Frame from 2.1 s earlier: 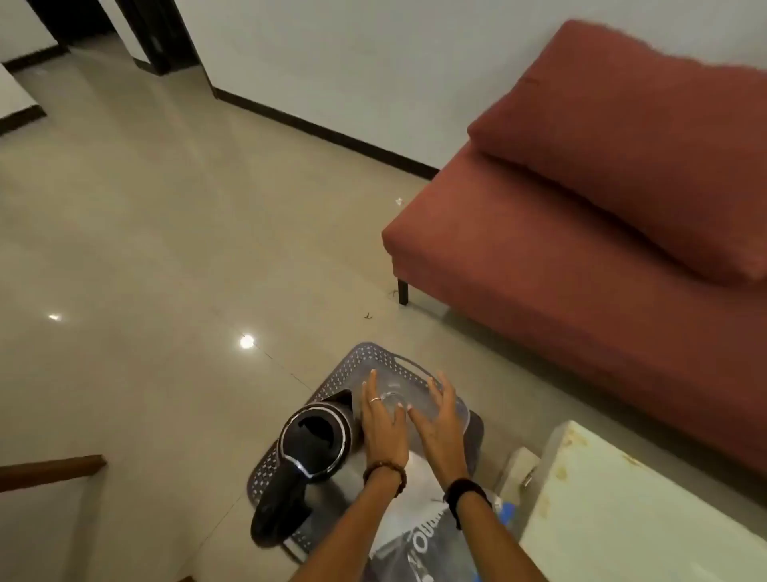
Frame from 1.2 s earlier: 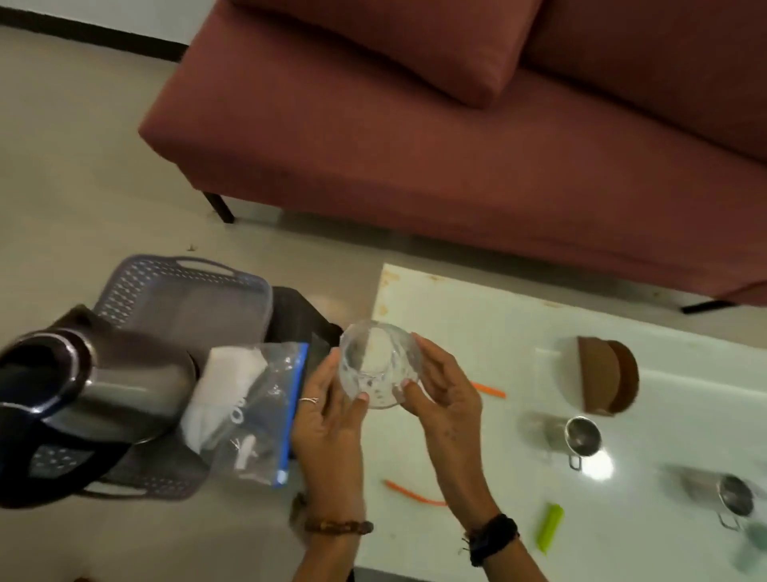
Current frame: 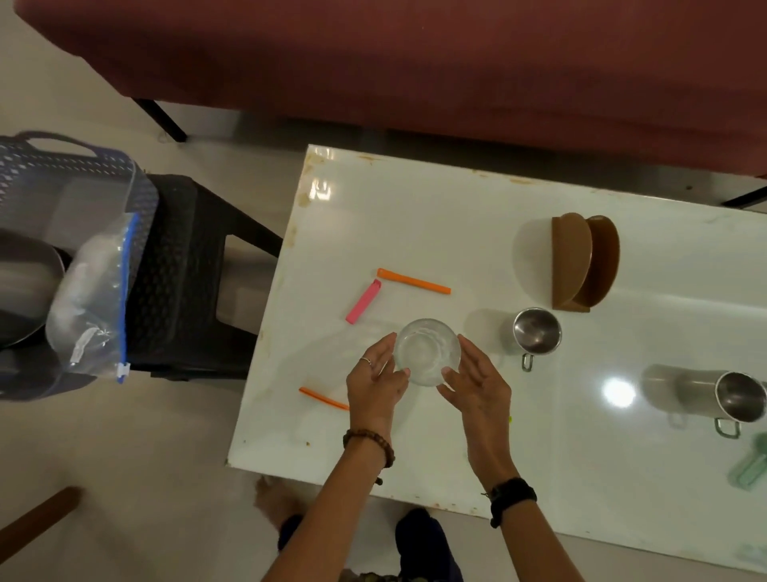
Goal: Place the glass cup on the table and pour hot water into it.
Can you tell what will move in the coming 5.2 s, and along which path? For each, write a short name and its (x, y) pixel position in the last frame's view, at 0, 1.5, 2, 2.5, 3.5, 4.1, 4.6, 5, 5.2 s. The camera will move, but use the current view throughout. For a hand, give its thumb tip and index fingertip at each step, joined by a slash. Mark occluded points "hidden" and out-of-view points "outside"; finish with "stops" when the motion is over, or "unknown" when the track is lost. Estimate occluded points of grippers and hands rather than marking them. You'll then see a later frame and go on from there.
clear drinking glass: (425, 352) (427, 346) (427, 346) (427, 346) (420, 338) stops
steel electric kettle with black handle: (24, 288) outside (85, 381) (519, 467) (520, 447) (529, 452) stops
left hand: (410, 370)/(396, 336) outside unknown
right hand: (442, 371)/(457, 337) outside unknown

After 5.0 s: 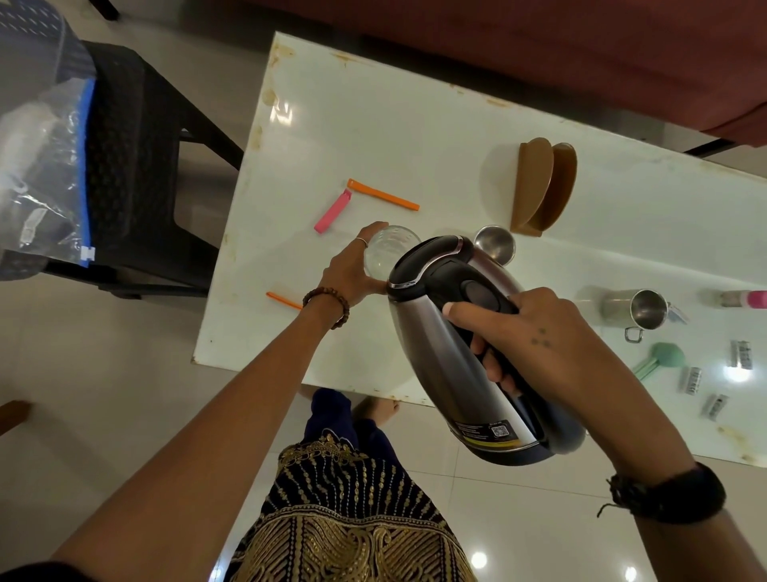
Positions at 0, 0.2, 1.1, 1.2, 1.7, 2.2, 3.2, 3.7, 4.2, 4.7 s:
right hand: (448, 305)/(473, 351) (451, 308)/(476, 356) (461, 313)/(488, 356) (461, 313)/(489, 354) (460, 310)/(485, 353) (457, 308)/(485, 350) (452, 315)/(482, 359) (453, 311)/(481, 355) (450, 310)/(481, 351) (447, 312)/(468, 354)

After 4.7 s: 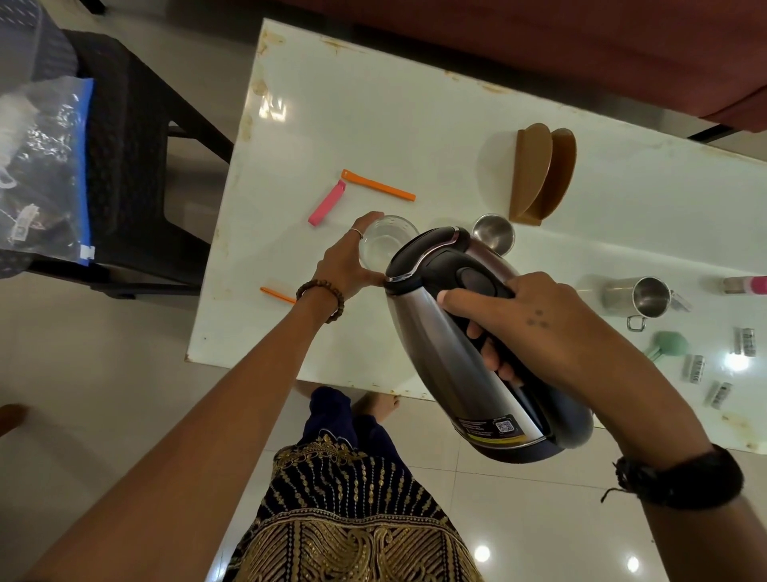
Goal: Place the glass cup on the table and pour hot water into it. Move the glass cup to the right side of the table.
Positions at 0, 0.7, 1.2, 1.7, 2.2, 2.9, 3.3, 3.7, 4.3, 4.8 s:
clear drinking glass: (386, 242) (385, 241) (392, 249) (392, 249) (392, 249) (392, 249) (392, 249) (392, 249) (392, 249) (403, 260)
steel electric kettle with black handle: (481, 342) (481, 339) (456, 326) (96, 266) outside outside outside stops
left hand: (390, 280)/(377, 216) (389, 280)/(376, 215) (390, 277)/(374, 210) (81, 255)/(99, 243) outside outside outside (224, 279)/(214, 248) (392, 284)/(370, 205) (416, 295)/(415, 215)
right hand: (444, 299)/(467, 343) (444, 292)/(467, 336) (449, 310)/(469, 362) outside/(63, 335) unknown

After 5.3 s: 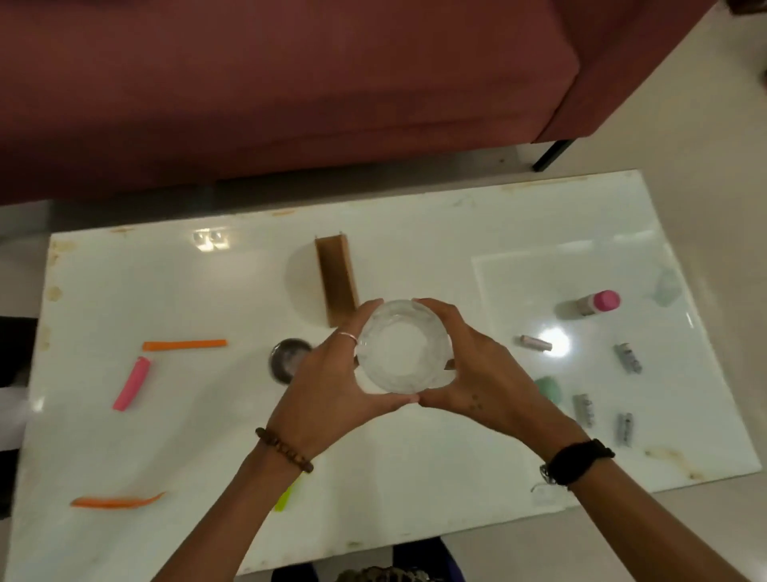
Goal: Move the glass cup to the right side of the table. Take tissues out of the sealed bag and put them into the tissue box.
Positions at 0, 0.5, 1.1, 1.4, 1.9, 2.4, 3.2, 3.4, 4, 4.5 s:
clear drinking glass: (404, 346) (462, 263) (457, 257) stops
clear zip bag with blue seal: outside outside outside outside outside outside outside outside (9, 449) (82, 485)
left hand: (428, 402)/(394, 301) (481, 293)/(452, 234) (473, 285)/(447, 231) (474, 288)/(444, 231) (357, 367)/(360, 347) outside outside outside outside (19, 513)/(9, 514)
right hand: (401, 395)/(410, 298) (460, 296)/(468, 238) (455, 288)/(462, 235) (457, 290)/(464, 235) (357, 352)/(343, 342) outside outside outside (57, 444)/(60, 435) (70, 444)/(91, 420)

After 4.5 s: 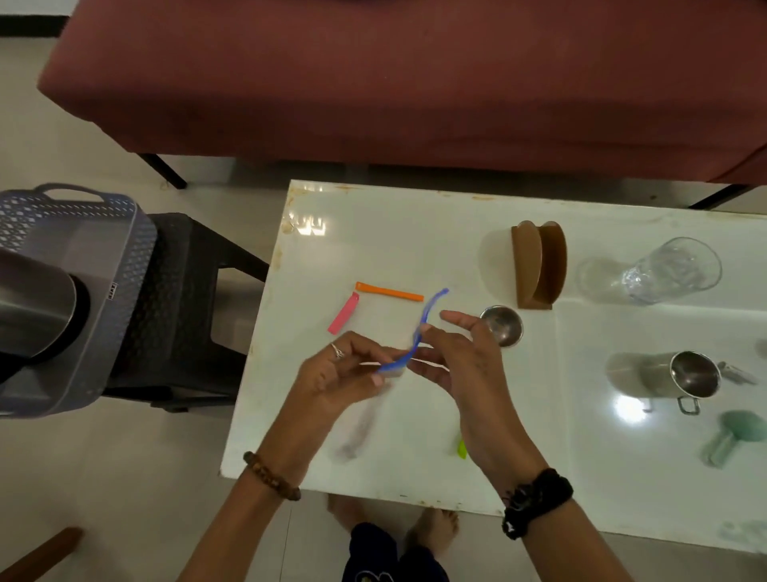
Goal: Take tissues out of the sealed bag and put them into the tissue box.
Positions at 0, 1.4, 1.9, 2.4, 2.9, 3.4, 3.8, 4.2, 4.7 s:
clear zip bag with blue seal: (389, 366) (399, 382) (439, 343) (420, 366) (404, 369) (401, 374) (406, 382) (397, 363) (377, 344)
white paper tissue: hidden hidden (390, 336) (388, 354) (378, 359) (384, 360) (387, 369) (408, 360) (462, 350)
left hand: (384, 365)/(400, 359) (338, 387)/(347, 382) (349, 356)/(360, 347) (350, 378)/(344, 367) (345, 383)/(339, 362) (330, 378)/(330, 366) (327, 366)/(339, 355) (315, 354)/(320, 337) (312, 354)/(310, 341)
right hand: (421, 324)/(435, 311) (443, 402)/(385, 387) (480, 375)/(471, 353) (430, 387)/(434, 346) (430, 356)/(427, 345) (437, 373)/(429, 366) (436, 368)/(435, 373) (456, 347)/(452, 346) (478, 341)/(482, 320)

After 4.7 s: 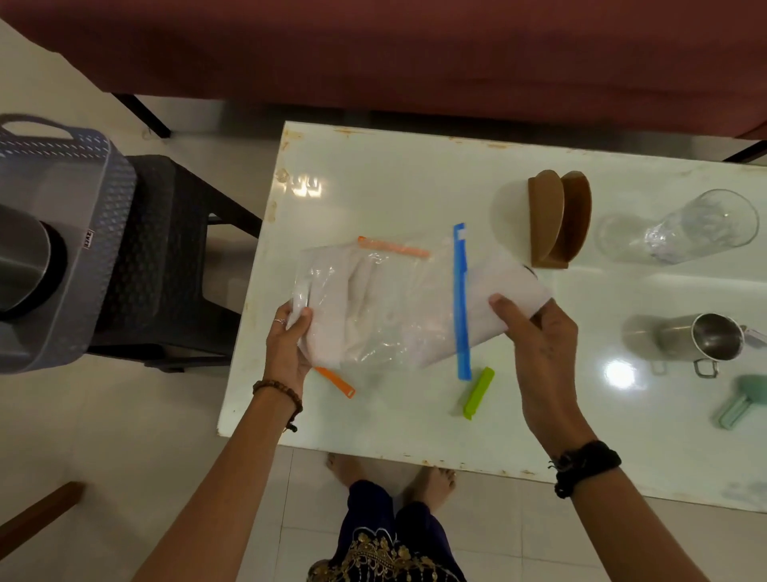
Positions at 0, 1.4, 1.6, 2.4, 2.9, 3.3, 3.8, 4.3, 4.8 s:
clear zip bag with blue seal: (381, 302) (353, 315) stops
white paper tissue: (479, 306) (431, 334) (425, 342) (430, 343) (395, 326) (403, 329) (456, 347) (494, 328) (541, 343)
left hand: (311, 311)/(310, 297) (402, 319)/(435, 296) (370, 319)/(402, 289) (339, 324)/(388, 308) (341, 310)/(401, 286) (350, 314)/(404, 292) (388, 293)/(431, 279) (434, 291)/(460, 275) (505, 291)/(509, 287)
right hand: (497, 295)/(503, 273) (417, 327)/(456, 272) (460, 312)/(459, 282) (469, 306)/(446, 279) (409, 363)/(395, 324) (399, 372)/(397, 327) (496, 334)/(485, 375) (510, 354)/(492, 369) (550, 376)/(562, 338)

